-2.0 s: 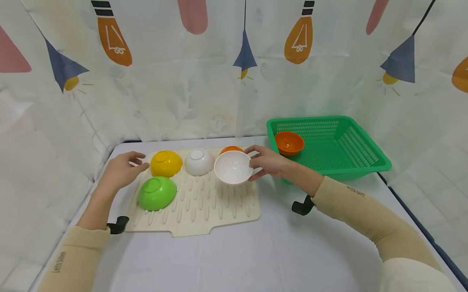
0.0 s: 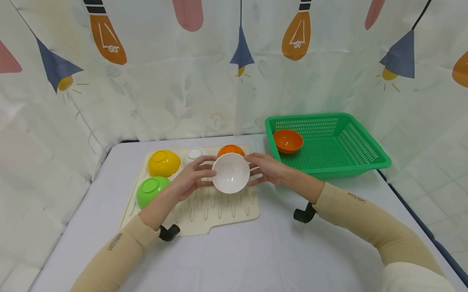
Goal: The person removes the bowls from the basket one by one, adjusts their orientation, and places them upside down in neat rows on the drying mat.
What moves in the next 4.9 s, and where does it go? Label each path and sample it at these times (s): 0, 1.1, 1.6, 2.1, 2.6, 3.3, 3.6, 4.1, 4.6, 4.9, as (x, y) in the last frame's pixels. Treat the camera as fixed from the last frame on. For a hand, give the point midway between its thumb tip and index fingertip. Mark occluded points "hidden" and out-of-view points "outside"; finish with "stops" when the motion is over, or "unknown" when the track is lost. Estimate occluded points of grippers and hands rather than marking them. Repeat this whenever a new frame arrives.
white bowl: (230, 173) (233, 179) (233, 181) (233, 180) (228, 179) (215, 179) (206, 182) (199, 187) (196, 189) (195, 189)
left hand: (209, 166) (219, 191) (220, 193) (223, 189) (219, 187) (203, 184) (195, 187) (188, 190) (184, 192) (181, 193)
right hand: (236, 160) (231, 167) (232, 171) (232, 171) (229, 173) (214, 179) (206, 184) (196, 188) (194, 188) (195, 185)

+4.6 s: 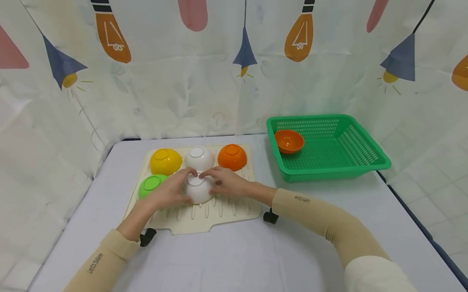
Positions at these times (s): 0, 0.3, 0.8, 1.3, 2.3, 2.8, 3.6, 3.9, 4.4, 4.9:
orange bowl: (289, 142) (289, 142) (289, 142) (289, 142) (289, 142) (289, 142) (290, 143) (292, 140) (294, 129) (285, 126)
left hand: (186, 190) (183, 191) (174, 178) (141, 162) (128, 178) stops
right hand: (195, 186) (197, 183) (211, 175) (237, 147) (288, 111) (290, 129) (295, 135) (297, 133) (298, 123) (288, 120)

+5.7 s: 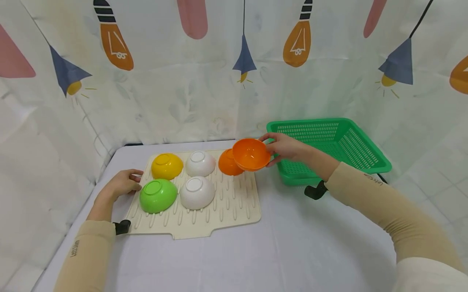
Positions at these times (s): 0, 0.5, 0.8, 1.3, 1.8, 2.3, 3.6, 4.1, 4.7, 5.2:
orange bowl: (252, 154) (245, 160) (242, 162) (240, 169) (239, 169) (239, 170) (240, 176) stops
right hand: (254, 146) (248, 151) (245, 153) (242, 160) (242, 161) (243, 163) (240, 160) (239, 168) stops

